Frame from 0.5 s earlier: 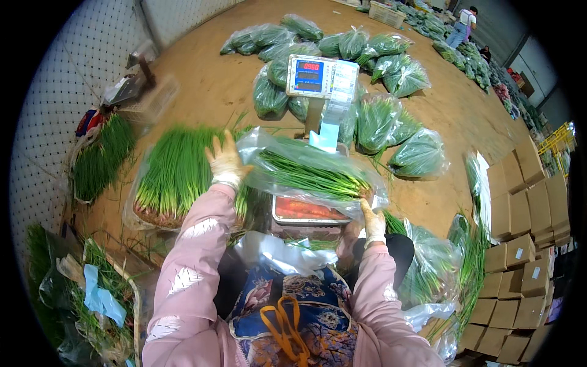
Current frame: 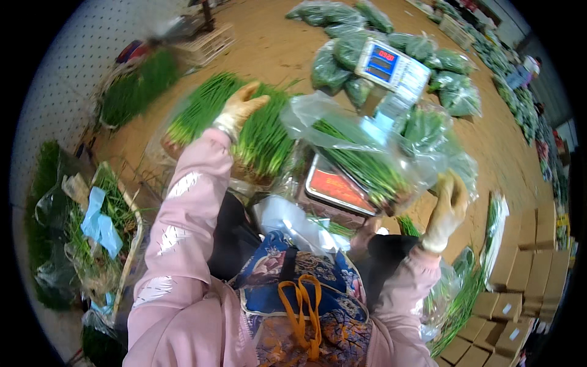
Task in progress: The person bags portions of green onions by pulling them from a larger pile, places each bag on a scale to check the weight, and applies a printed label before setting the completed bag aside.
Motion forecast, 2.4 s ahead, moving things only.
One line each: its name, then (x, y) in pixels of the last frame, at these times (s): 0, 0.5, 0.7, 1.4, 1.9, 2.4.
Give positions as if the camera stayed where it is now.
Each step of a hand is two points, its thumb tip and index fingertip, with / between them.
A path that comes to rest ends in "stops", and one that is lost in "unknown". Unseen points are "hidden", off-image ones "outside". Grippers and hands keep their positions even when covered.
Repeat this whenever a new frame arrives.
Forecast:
clear plastic bag of green onions: (360, 158) (340, 141) stops
bunch of green onions: (260, 139) (260, 139) (249, 146) (250, 134) (253, 114) (226, 125)
small bunch of green onions: (275, 147) (275, 147) (272, 142) (267, 128) (273, 111) (287, 118)
left hand: (265, 102)/(256, 87) (195, 128)/(197, 124) (195, 127)/(197, 124) (205, 126)/(209, 130) (233, 128)/(229, 127) (226, 119)/(235, 124)
right hand: (433, 176)/(432, 174) (251, 164)/(261, 164) (250, 165)/(255, 165) (238, 137)/(236, 139) (235, 128)/(239, 127) (261, 122)/(267, 119)

